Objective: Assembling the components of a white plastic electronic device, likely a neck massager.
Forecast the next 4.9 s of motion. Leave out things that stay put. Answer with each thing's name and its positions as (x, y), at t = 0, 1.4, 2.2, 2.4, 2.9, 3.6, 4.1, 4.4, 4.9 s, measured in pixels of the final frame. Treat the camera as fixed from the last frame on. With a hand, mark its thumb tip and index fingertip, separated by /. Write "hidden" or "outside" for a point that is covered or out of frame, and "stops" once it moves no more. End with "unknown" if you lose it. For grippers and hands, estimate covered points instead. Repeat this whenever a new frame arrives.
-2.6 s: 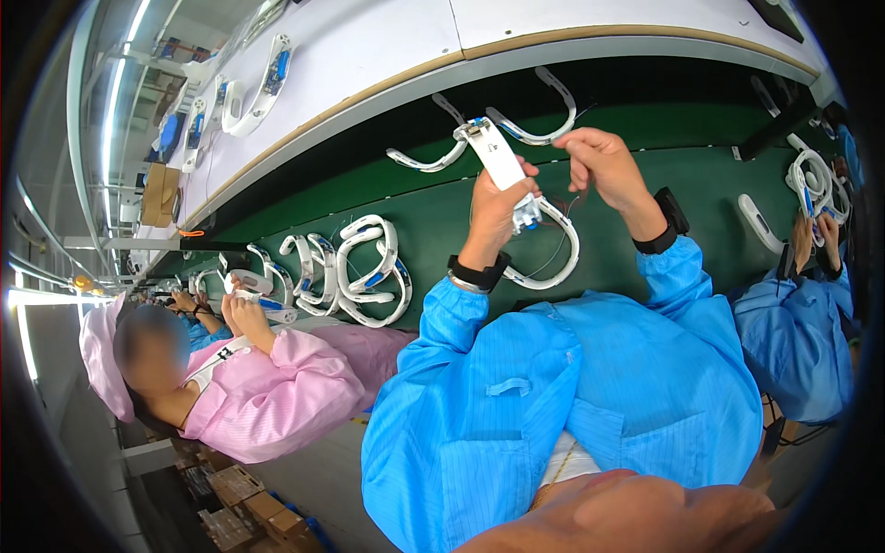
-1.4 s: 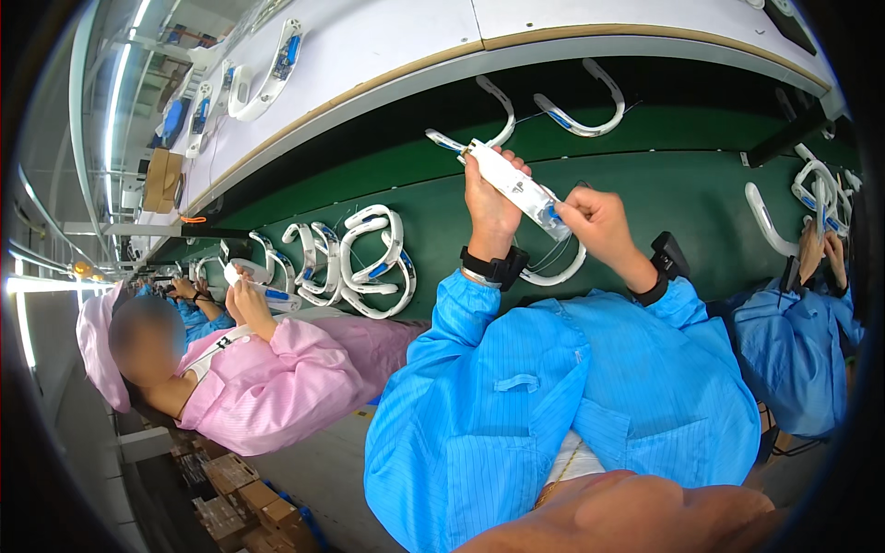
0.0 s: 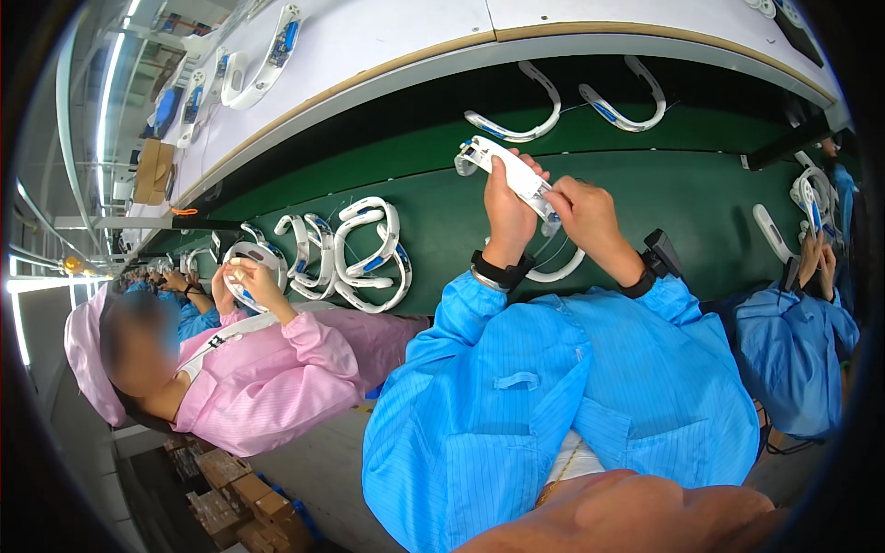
white U-shaped neck device: (514, 173) (500, 170) (505, 163) (520, 165) (535, 176) (439, 148) (472, 156) (498, 158) (507, 160)
left hand: (490, 162)/(517, 156) (527, 181)/(510, 157) (540, 194)/(532, 169) (549, 200)/(546, 175) (544, 182)/(551, 161) (379, 143)/(409, 123) (415, 152)/(449, 127) (451, 145)/(488, 122) (462, 149)/(498, 129)
right hand: (553, 200)/(559, 202) (555, 205)/(553, 193) (537, 176)/(541, 153) (512, 155)/(526, 154) (526, 78)/(538, 87) (625, 201)/(605, 187) (599, 184)/(592, 184) (538, 203)/(552, 215) (537, 205)/(552, 218)

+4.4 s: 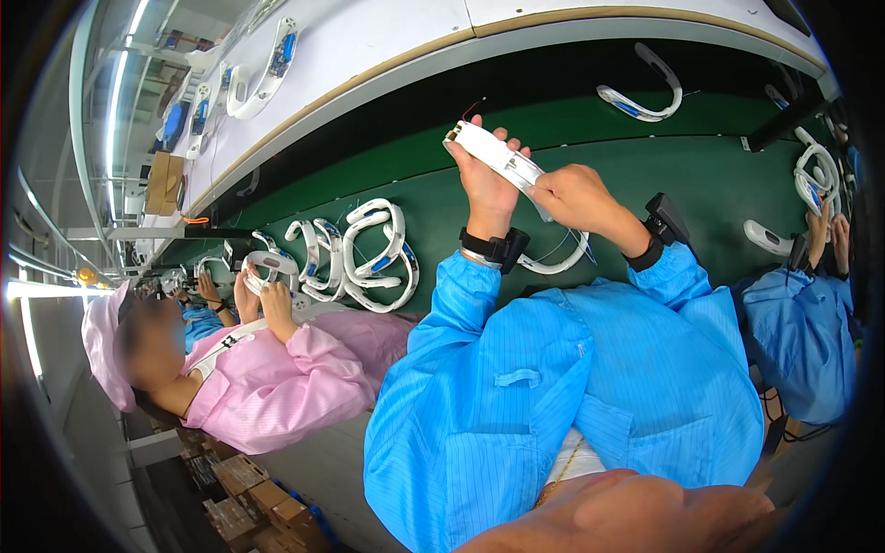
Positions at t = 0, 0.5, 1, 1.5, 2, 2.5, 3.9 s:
white U-shaped neck device: (495, 155) (494, 152) (494, 151) (489, 163) (483, 171) (448, 143) (535, 105)
white U-shaped neck device: (574, 257) (574, 257) (574, 257) (574, 257) (574, 257) (574, 257) (535, 185)
left hand: (448, 145)/(482, 121) (459, 149)/(493, 126) (524, 156)/(501, 130) (542, 175)/(506, 139) (544, 182)/(511, 147) (514, 172)/(493, 142) (553, 234)/(545, 220)
right hand: (535, 197)/(550, 208) (533, 199)/(550, 211) (537, 196)/(549, 198) (556, 210)/(559, 223) (552, 220)/(558, 220) (501, 154)/(488, 134) (536, 166)/(532, 148)

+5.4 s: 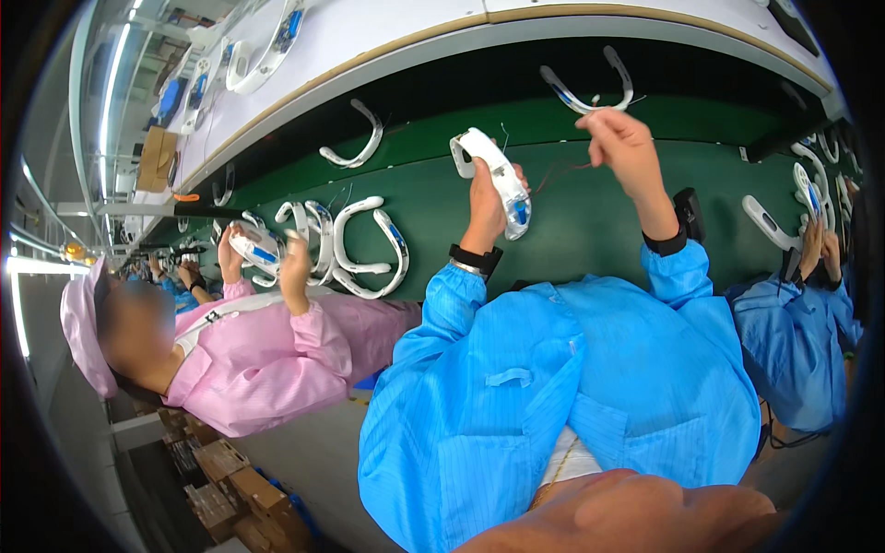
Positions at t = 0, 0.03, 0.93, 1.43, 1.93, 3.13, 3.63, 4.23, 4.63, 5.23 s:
white U-shaped neck device: (492, 160) (493, 159) (489, 156) (487, 161) (490, 163) (483, 167) (474, 166) (474, 167) (468, 167) (464, 169)
left hand: (472, 162)/(498, 145) (473, 161)/(498, 144) (500, 169)/(503, 147) (519, 176)/(510, 160) (523, 181)/(514, 163) (509, 181)/(504, 162) (511, 181)/(499, 165) (511, 182)/(498, 163) (504, 178)/(490, 161) (497, 180)/(481, 160)
right hand: (592, 124)/(581, 131) (581, 136)/(572, 145) (532, 186)/(537, 184) (544, 201)/(546, 182) (534, 200)/(544, 195) (524, 186)/(521, 163) (535, 194)/(534, 181) (530, 196)/(529, 183) (526, 194)/(524, 177) (519, 194)/(516, 188)

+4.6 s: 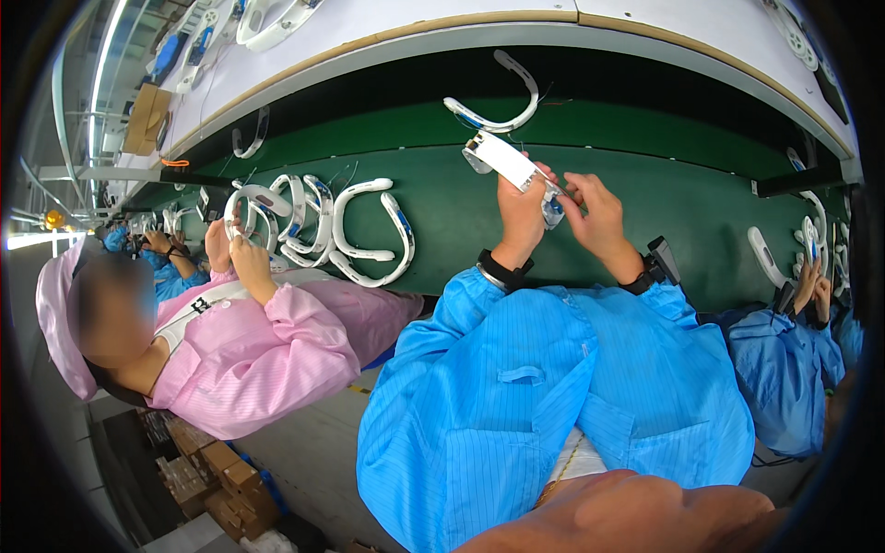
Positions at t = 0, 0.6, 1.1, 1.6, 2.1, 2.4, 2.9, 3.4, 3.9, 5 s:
white U-shaped neck device: (509, 162) (505, 163) (515, 161) (513, 157) (538, 169) (545, 169) (558, 181) (505, 153) (519, 154) (524, 208)
left hand: (543, 178)/(529, 158) (537, 180)/(520, 156) (542, 184)/(533, 159) (544, 184)/(535, 163) (563, 203)/(559, 181) (565, 200)/(566, 183) (572, 182)/(575, 170) (460, 136)/(474, 130) (471, 143)/(519, 129) (488, 203)/(541, 189)
right hand: (565, 199)/(568, 182) (558, 198)/(556, 191) (551, 189)/(553, 175) (550, 194)/(548, 172) (522, 128)/(538, 138) (541, 71)/(554, 90) (574, 146)/(563, 163) (678, 168)/(667, 159) (591, 204)/(593, 208) (556, 254)/(564, 257)

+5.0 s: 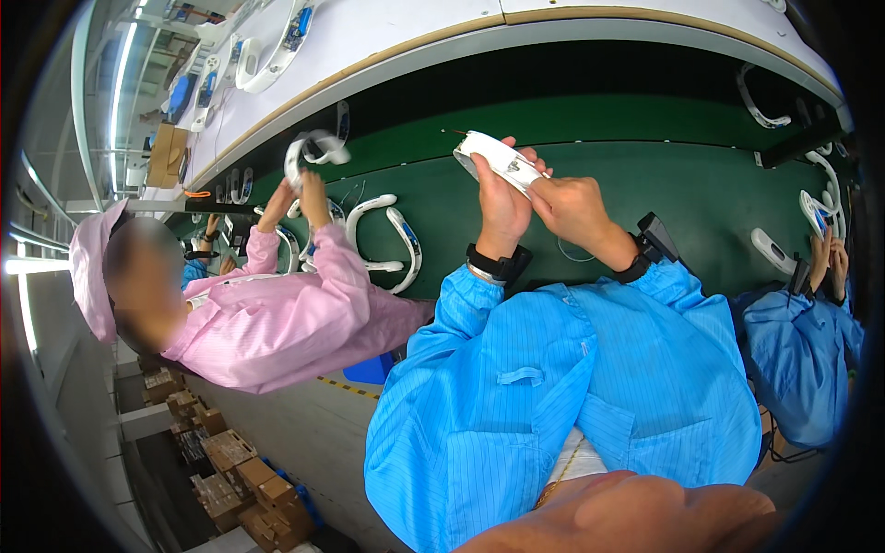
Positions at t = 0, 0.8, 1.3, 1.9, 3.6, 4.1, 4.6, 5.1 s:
white U-shaped neck device: (501, 159) (493, 144) (474, 131) (479, 130) (507, 89) (526, 89) (615, 89) (608, 75)
white U-shaped neck device: (344, 113) (344, 113) (344, 113) (344, 113) (344, 113) (344, 113) (402, 116) (423, 74)
left hand: (469, 160)/(514, 144) (524, 167)/(518, 148) (514, 161)/(508, 144) (511, 155)/(509, 144) (525, 136)/(516, 114) (553, 150)/(550, 131) (439, 124)/(432, 118) (450, 94)/(451, 90)
right hand: (536, 195)/(545, 197) (529, 183)/(531, 189) (525, 188)/(527, 197) (513, 148)/(518, 145) (537, 160)/(538, 152) (533, 137)/(531, 129) (608, 102)/(613, 93) (485, 142)/(491, 99)

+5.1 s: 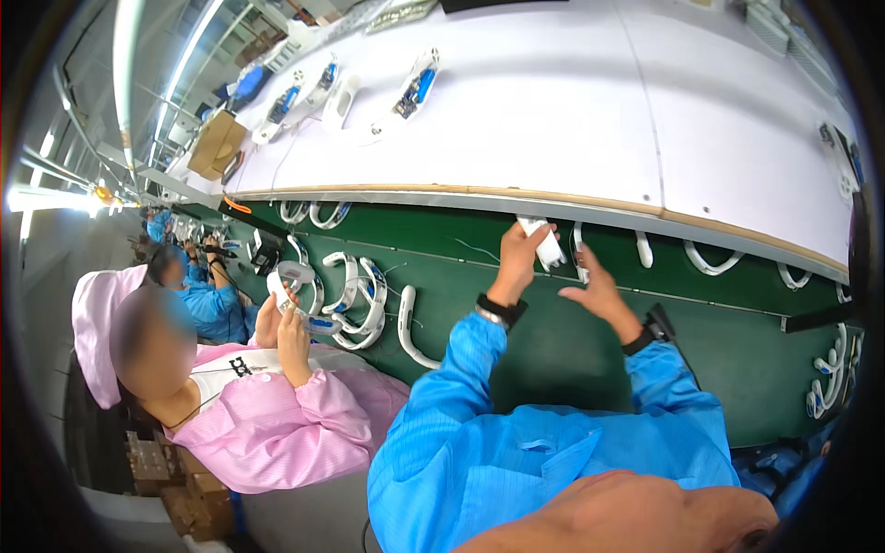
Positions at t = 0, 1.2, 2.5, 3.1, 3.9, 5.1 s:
white U-shaped neck device: (541, 239) (512, 330) (574, 357) (593, 376) (602, 373) (579, 357)
left hand: (547, 232)/(548, 225) (484, 289)/(495, 284) (544, 296)/(560, 295) (539, 291)/(557, 297) (560, 300)/(578, 303) (535, 314)/(581, 313)
right hand: (563, 297)/(585, 247) (709, 353)/(705, 355) (624, 369)/(625, 372) (618, 367)/(619, 370) (603, 364)/(613, 359) (612, 355)/(621, 337)

